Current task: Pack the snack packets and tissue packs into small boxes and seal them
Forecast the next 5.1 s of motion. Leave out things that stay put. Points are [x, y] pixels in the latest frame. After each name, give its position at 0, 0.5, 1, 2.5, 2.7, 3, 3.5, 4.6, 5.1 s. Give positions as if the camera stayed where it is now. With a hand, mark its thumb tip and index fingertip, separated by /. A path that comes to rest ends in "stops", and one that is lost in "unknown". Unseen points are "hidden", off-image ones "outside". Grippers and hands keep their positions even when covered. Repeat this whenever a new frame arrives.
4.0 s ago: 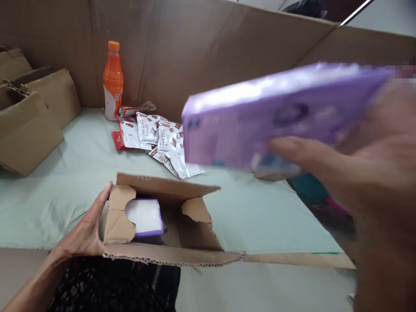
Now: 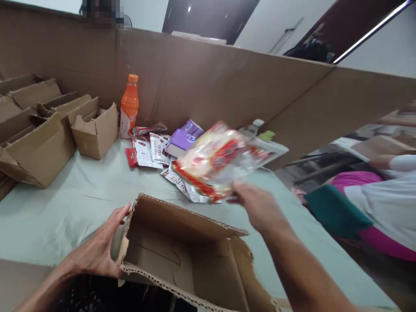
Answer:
small cardboard box: [185, 260] [146, 205] [144, 192] [150, 194] [150, 194] [150, 194] [150, 194] [158, 197] hidden
purple tissue pack: [179, 144] [179, 144] [179, 144] hidden hidden [140, 221] [224, 145] [137, 194] [143, 194]
red and clear rice cracker bag: [218, 162] [202, 172] [207, 164] [222, 181] stops
left hand: [132, 279]/[130, 202] [114, 232]/[104, 184] [115, 210]/[108, 170] [112, 213]/[104, 171] [112, 218]/[77, 157] [110, 261]/[101, 157] [141, 204]/[146, 148] [115, 211]/[129, 205] unknown
right hand: [229, 179]/[228, 187] [180, 240]/[177, 219] [186, 175]/[178, 166] unknown

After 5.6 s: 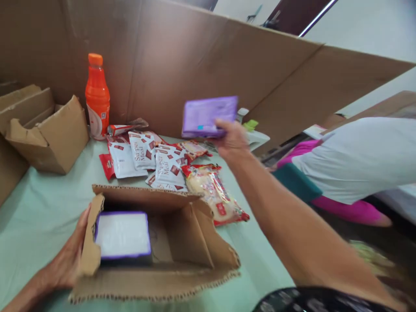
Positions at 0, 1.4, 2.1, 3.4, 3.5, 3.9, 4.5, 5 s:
small cardboard box: hidden [143, 225] [153, 229] [143, 252] [142, 249] [144, 238] [144, 235] [175, 299]

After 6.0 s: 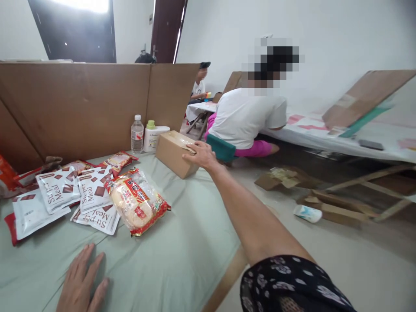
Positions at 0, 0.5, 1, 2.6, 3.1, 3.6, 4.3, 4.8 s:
red and clear rice cracker bag: [136, 201] [136, 201] [89, 229] [94, 230] [66, 258] [22, 170] outside outside
left hand: [101, 279]/[104, 256] [107, 279]/[108, 258] [84, 292]/[82, 260] unknown
right hand: [181, 153]/[188, 148] [163, 176]/[168, 164] [114, 211]/[116, 202] [100, 215]/[106, 213] [66, 249]/[77, 240] outside/[30, 308] outside outside

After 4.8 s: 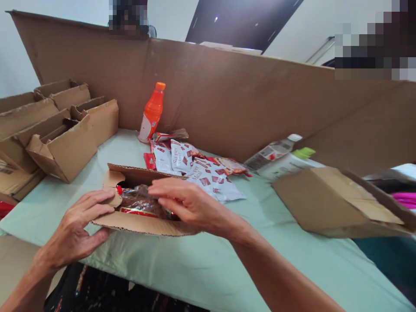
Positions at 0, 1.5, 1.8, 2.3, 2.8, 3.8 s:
small cardboard box: [143, 204] [258, 265] outside outside outside outside
small cardboard box: [63, 149] [63, 149] [63, 149] [63, 149] [63, 149] [154, 214]
left hand: [107, 218]/[118, 210] [180, 260]/[205, 239] [227, 257]/[254, 241] [213, 255]/[226, 244] [215, 276]/[218, 253] [138, 237]/[147, 247]
right hand: [159, 196]/[144, 194] outside/[237, 262] outside/[403, 304] outside [232, 213]/[235, 202] [197, 201]/[204, 187]

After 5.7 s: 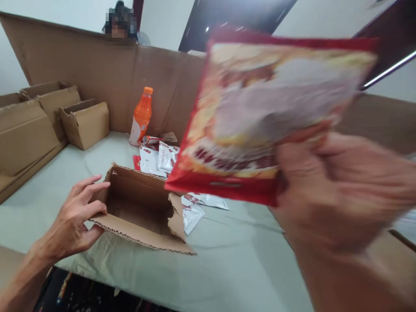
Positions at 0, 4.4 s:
small cardboard box: [142, 208] [156, 228]
left hand: [97, 216]/[104, 219] [122, 248]/[133, 254]

